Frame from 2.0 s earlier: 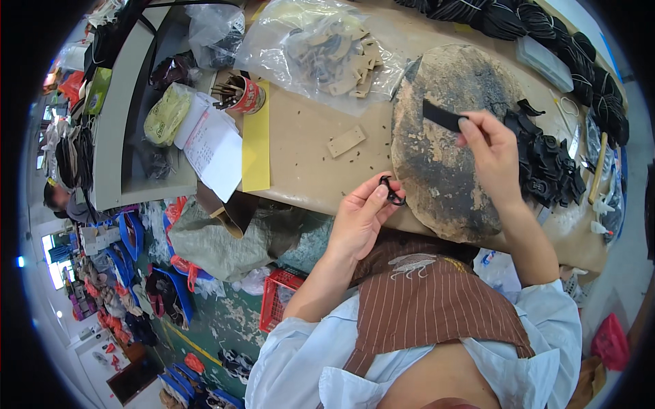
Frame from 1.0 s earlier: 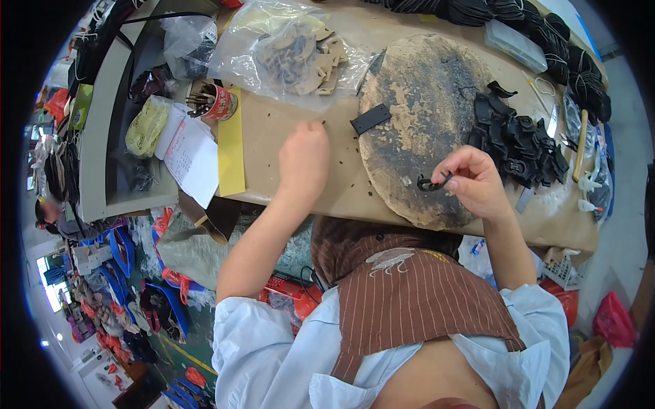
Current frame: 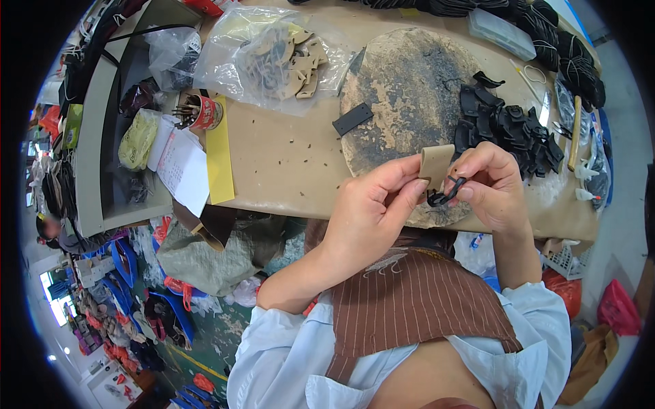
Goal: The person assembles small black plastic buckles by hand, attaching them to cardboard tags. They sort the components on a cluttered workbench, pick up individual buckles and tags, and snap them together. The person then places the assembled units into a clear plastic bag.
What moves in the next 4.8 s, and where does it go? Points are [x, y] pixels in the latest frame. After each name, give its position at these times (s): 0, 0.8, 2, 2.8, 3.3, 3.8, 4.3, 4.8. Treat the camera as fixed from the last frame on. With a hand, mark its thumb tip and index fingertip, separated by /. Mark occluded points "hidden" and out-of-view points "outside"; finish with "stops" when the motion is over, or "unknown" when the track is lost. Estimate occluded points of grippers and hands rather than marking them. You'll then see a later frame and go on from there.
black plastic buckle: [444, 193] [435, 178] [412, 199] [422, 201] [425, 206] [433, 182] [426, 175] [424, 172]
tan cardboard tag: [435, 167] [424, 166] [415, 186] [433, 191] [430, 196] [415, 180] [405, 173] [406, 170]
left hand: [415, 186]/[424, 158] [430, 197]/[428, 164] [399, 184]/[413, 182] [419, 213]/[419, 193] [421, 221]/[421, 203] [412, 193]/[407, 159] [406, 181]/[406, 156] [403, 175]/[403, 154]
right hand: [460, 195]/[463, 173] [441, 181]/[441, 164] [421, 206]/[428, 193] [436, 201]/[433, 189] [442, 198]/[439, 192] [448, 174]/[438, 160] [423, 194]/[426, 157] [426, 187]/[422, 156]

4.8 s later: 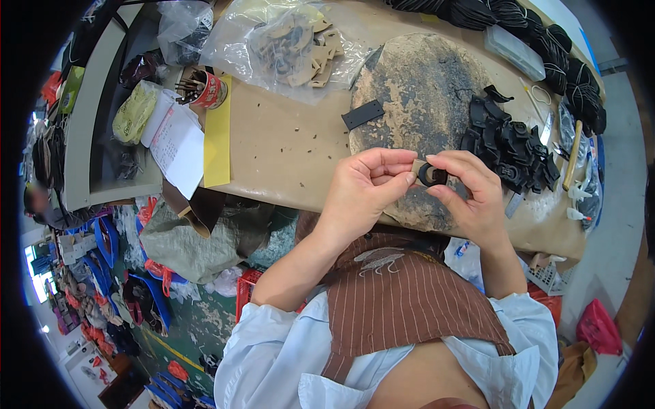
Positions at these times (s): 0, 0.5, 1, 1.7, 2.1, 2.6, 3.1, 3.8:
black plastic buckle: [432, 175] [429, 174] [431, 188] [425, 176] [438, 170] [448, 166] [443, 183] [414, 199]
tan cardboard tag: [422, 171] [419, 167] [429, 181] [426, 167] [437, 159] [448, 158] [443, 176] [417, 190]
left hand: [411, 176]/[412, 155] [411, 179]/[406, 153] [417, 200]/[413, 178] [419, 182]/[415, 150] [423, 174]/[418, 156] [430, 154]/[434, 166] [430, 167]/[435, 185] [398, 187]/[405, 198]
right hand: [432, 191]/[432, 159] [431, 186]/[435, 158] [445, 190]/[438, 173] [442, 180]/[441, 164] [453, 169]/[452, 158] [469, 161]/[457, 169] [460, 170]/[449, 189] [433, 198]/[431, 206]

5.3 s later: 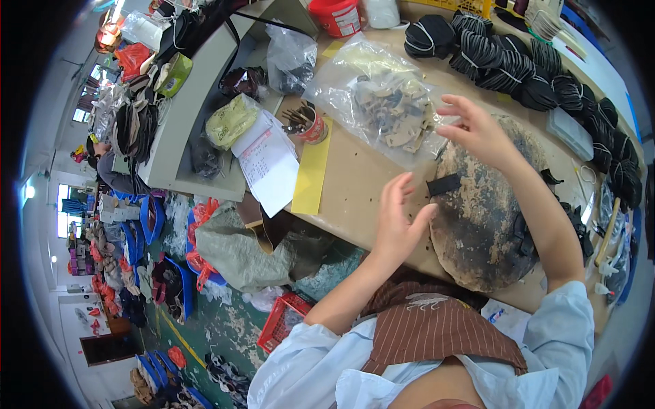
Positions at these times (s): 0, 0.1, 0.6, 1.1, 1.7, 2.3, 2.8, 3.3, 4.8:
black rectangular tab: [443, 185] [443, 185] [444, 69] [342, 56] stops
large clear bag of tan tags: [385, 105] [385, 105] [385, 105] [386, 83] [364, 29] [419, 112] stops
left hand: [432, 210]/[412, 176] [415, 210]/[392, 176] [413, 201]/[411, 175] [363, 104]/[365, 95] outside [393, 97]/[383, 71] [313, 240]/[288, 224] [311, 234]/[292, 220] [269, 211]/[272, 211]
right hand: [443, 140]/[443, 130] [438, 157]/[438, 138] [470, 89]/[475, 75] [446, 59]/[453, 64] unknown

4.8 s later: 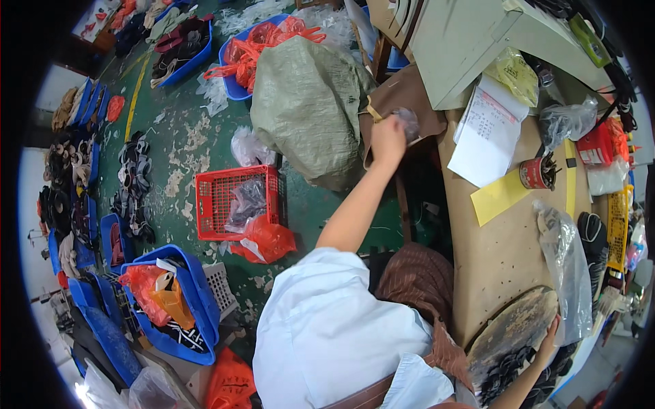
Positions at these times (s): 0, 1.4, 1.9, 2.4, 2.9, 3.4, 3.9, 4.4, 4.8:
small crinkled clear plastic bag: [405, 125] [479, 331] [495, 336] [508, 307] [499, 306] [522, 329] [503, 328] [532, 301] [553, 303]
bunch of black buckles on black tabs: [509, 373] [509, 373] [509, 373] [509, 373] [509, 373] [505, 374] [511, 368] [538, 340] [543, 294]
left hand: [400, 123]/[398, 125] [527, 278]/[518, 281] [494, 342]/[497, 339] [514, 311]/[515, 317] [510, 333]/[494, 340] [563, 329]/[561, 321] [537, 348]/[528, 342] [561, 328]/[551, 326] [581, 321]/[570, 324]
right hand: [555, 322]/[557, 315] [507, 365]/[503, 363] [504, 364]/[497, 359] [504, 360]/[492, 367] [488, 379]/[523, 373] [488, 376]/[519, 362] [508, 368]/[525, 363] [536, 342]/[548, 328] [543, 301]/[554, 296]

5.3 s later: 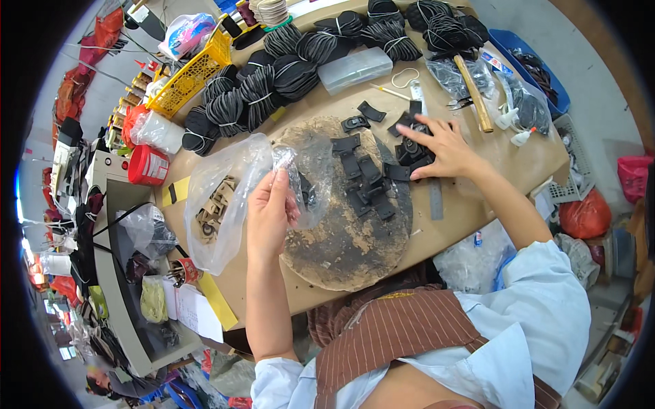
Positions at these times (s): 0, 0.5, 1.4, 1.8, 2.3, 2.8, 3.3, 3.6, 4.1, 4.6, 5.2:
small crinkled clear plastic bag: [304, 182] [304, 182] [295, 178] [290, 190] [290, 185] [290, 185] [290, 185] [290, 185] [252, 170] [262, 194] [262, 194]
bunch of black buckles on black tabs: [305, 188] [302, 187] [293, 183] [287, 188] [293, 185] [293, 185] [293, 185] [293, 185] [276, 171] [265, 187] [265, 187]
white string loop: hidden hidden [410, 144] [426, 96] [438, 53] [391, 95] stops
left hand: [279, 170]/[294, 181] [272, 178]/[287, 169] [261, 171]/[276, 162] [237, 179]/[252, 171] [272, 208]/[249, 189] [397, 222]/[353, 176] [413, 175]/[398, 133] [384, 195]/[371, 163] [248, 165]/[222, 163] [328, 182]/[315, 165] [432, 204]/[437, 192]
right hand: [419, 177]/[406, 132] [424, 151]/[415, 132] [315, 102]/[299, 115] [378, 157]/[369, 151] [432, 53]/[428, 45] [414, 147]/[406, 124] [400, 146]/[391, 124] [377, 158]/[352, 149] [258, 135]/[254, 144] [350, 140]/[350, 121] [407, 156]/[379, 119]

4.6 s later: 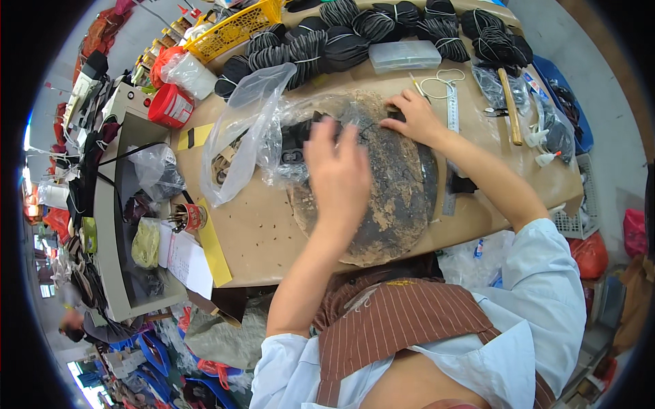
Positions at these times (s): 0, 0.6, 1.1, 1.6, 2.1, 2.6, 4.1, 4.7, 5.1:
large clear bag of tan tags: [238, 138] [238, 138] [238, 138] [238, 138] [238, 138] [270, 130] [153, 156] [324, 162] [312, 182]
small crinkled clear plastic bag: [297, 141] [297, 141] [303, 139] [231, 165] [310, 247] [331, 90] [118, 214] [306, 219] [355, 254]
bunch of black buckles on black tabs: [300, 138] [300, 138] [309, 134] [244, 179] [324, 253] [347, 143] [124, 213] [314, 219] [355, 255]
left hand: [363, 151]/[354, 130] [454, 197]/[461, 187] [318, 169]/[315, 142] [221, 158]/[223, 143] [310, 130]/[290, 81] [224, 154]/[213, 159] [64, 167]/[82, 154] [343, 260]/[293, 170] [338, 197]/[319, 165]
right hand: [386, 120]/[390, 101] [436, 148]/[417, 106] [391, 135]/[388, 118] [330, 69]/[327, 67] [359, 185]/[350, 137] [367, 14]/[343, 28] [134, 51]/[121, 61] [375, 188]/[355, 96] [283, 217]/[258, 206]

